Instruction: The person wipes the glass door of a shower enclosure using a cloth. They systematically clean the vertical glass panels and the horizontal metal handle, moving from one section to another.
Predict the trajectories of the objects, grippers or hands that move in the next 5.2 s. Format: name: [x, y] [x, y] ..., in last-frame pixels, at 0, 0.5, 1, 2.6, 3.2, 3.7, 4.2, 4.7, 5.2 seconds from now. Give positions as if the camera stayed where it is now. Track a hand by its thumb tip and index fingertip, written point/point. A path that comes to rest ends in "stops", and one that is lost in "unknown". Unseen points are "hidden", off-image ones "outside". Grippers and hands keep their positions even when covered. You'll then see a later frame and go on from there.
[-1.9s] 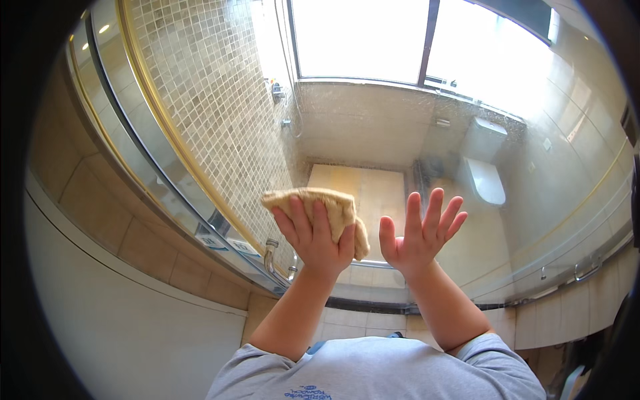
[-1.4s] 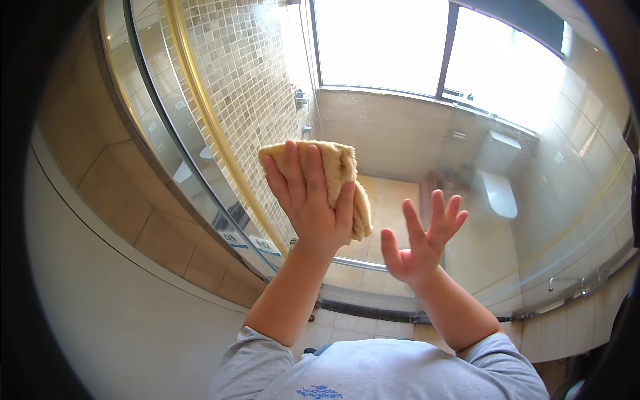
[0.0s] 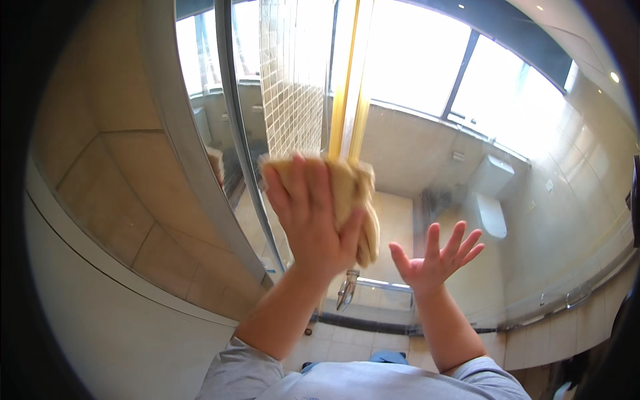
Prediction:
folded beige cloth: [328, 196] [314, 232] [302, 231] [417, 263] [486, 263] [477, 286] [496, 279] [500, 278] [490, 286]
left hand: [361, 209]/[320, 158] [341, 244]/[301, 215] [330, 245]/[284, 212] [436, 276]/[431, 262] [487, 274]/[490, 256] [480, 293]/[489, 279] [496, 289]/[510, 277] [469, 290]/[478, 270] [458, 286]/[467, 273]
right hand: [392, 249]/[435, 221] [393, 245]/[436, 219] [390, 253]/[427, 227] [483, 270]/[504, 253] [496, 287]/[508, 269] [504, 285]/[518, 271] [515, 306]/[519, 285] [479, 290]/[498, 274] [474, 294]/[486, 284]

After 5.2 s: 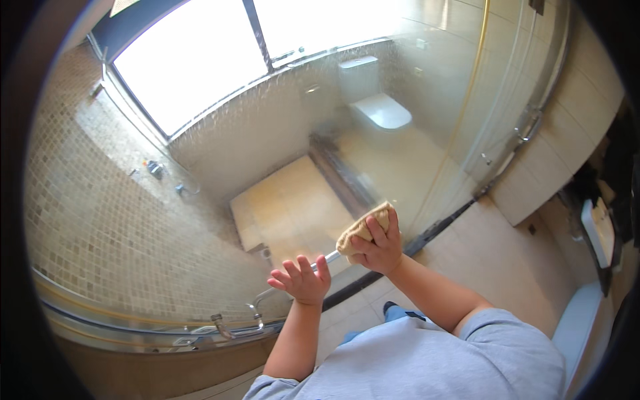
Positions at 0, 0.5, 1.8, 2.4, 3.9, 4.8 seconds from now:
folded beige cloth: [364, 230] [388, 221] [434, 188] [436, 188] [386, 251] [380, 254]
left hand: [322, 259]/[299, 256] [321, 260]/[299, 256] [391, 213]/[376, 206] [366, 247]/[356, 232] [360, 265]/[351, 263] [351, 263]/[339, 263]
right hand: [353, 248]/[349, 237] [371, 235]/[381, 216] [420, 206]/[427, 189] [426, 198]/[439, 173] [376, 261]/[377, 254] [372, 261]/[372, 253]

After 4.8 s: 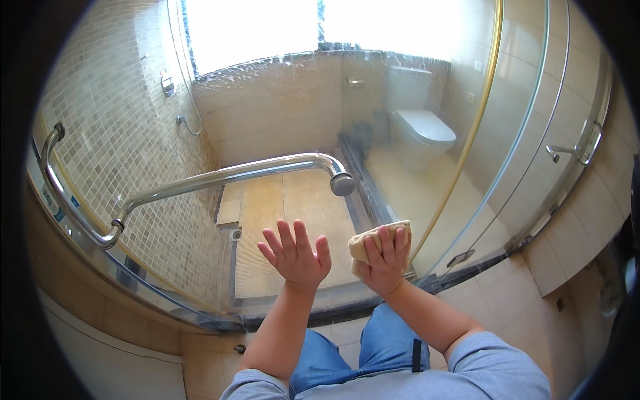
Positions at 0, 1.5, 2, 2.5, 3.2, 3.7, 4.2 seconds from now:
folded beige cloth: [380, 246] [339, 250] [328, 248] [322, 244] [311, 264] [293, 230] [305, 270]
left hand: [321, 239]/[296, 219] [295, 256]/[270, 240] [287, 262]/[266, 244] [364, 253]/[347, 233] [343, 265]/[320, 255] [318, 230]/[277, 213] [327, 269]/[305, 256]
right hand: [361, 256]/[366, 234] [322, 263]/[310, 246] [304, 268]/[300, 244] [392, 268]/[379, 236] [368, 248]/[386, 224] [365, 253]/[383, 228] unknown

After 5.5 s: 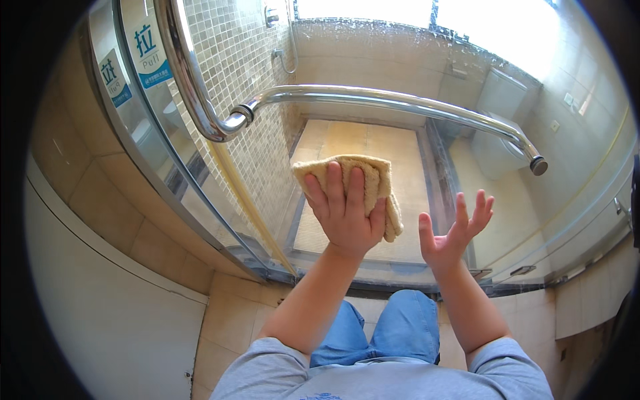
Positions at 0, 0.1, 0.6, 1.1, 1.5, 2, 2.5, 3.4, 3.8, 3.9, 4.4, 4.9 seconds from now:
folded beige cloth: [350, 187] [349, 193] [315, 198] [297, 209] [274, 187] [318, 232] [347, 234] [376, 245] [443, 222] [436, 231] [460, 223] [447, 246]
left hand: [380, 197]/[356, 166] [378, 205]/[357, 175] [335, 205]/[310, 173] [318, 210]/[282, 186] [283, 180]/[244, 161] [320, 227]/[290, 215] [372, 239]/[341, 222] [394, 252]/[391, 237] [464, 233]/[470, 213] [453, 240]/[459, 225] [475, 236]/[486, 215] [461, 253]/[471, 239]
right hand: [423, 216]/[453, 189] [408, 214]/[428, 184] [363, 199]/[377, 168] [360, 199]/[380, 168] [358, 202]/[369, 174] [403, 223]/[414, 199] [445, 230]/[464, 209] [431, 243]/[442, 227] [470, 244]/[488, 228] [468, 246]/[486, 231] [462, 249]/[477, 235] [479, 245]/[499, 231]

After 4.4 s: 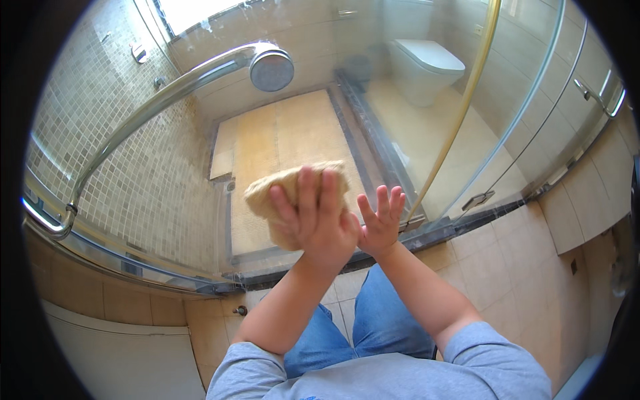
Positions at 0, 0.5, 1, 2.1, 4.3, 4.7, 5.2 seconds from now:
folded beige cloth: [295, 198] [317, 222] [347, 199] [400, 181] [272, 236] [275, 247] [276, 241]
left hand: [338, 201]/[328, 172] [350, 220]/[348, 202] [378, 224]/[373, 194] [298, 221]/[275, 203] [272, 256]/[248, 248] [271, 270]/[253, 256] [308, 239]/[278, 230]
right hand: [351, 214]/[357, 193] [369, 202]/[385, 177] [376, 267]/[365, 230] [375, 195]/[417, 163] [259, 252]/[244, 238] [273, 278]/[267, 249] [318, 266]/[311, 236]

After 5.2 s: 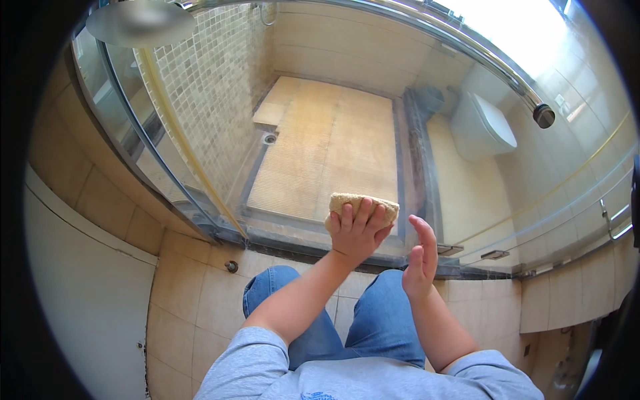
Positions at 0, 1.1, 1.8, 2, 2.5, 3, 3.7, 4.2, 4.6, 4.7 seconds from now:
folded beige cloth: [363, 212] [255, 171] [232, 158] [226, 161] [194, 146] [207, 182] [284, 211] [367, 243] [382, 298] [385, 305]
left hand: [390, 224]/[382, 202] [271, 171]/[234, 149] [252, 150]/[216, 127] [249, 157]/[209, 134] [206, 138]/[172, 123] [198, 170]/[177, 163] [265, 199]/[250, 199] [365, 249]/[345, 234] [383, 291]/[379, 286] [385, 304]/[382, 296]
right hand: [418, 249]/[418, 221] [346, 205]/[354, 184] [342, 205]/[353, 185] [339, 205]/[347, 183] [288, 189]/[295, 159] unknown

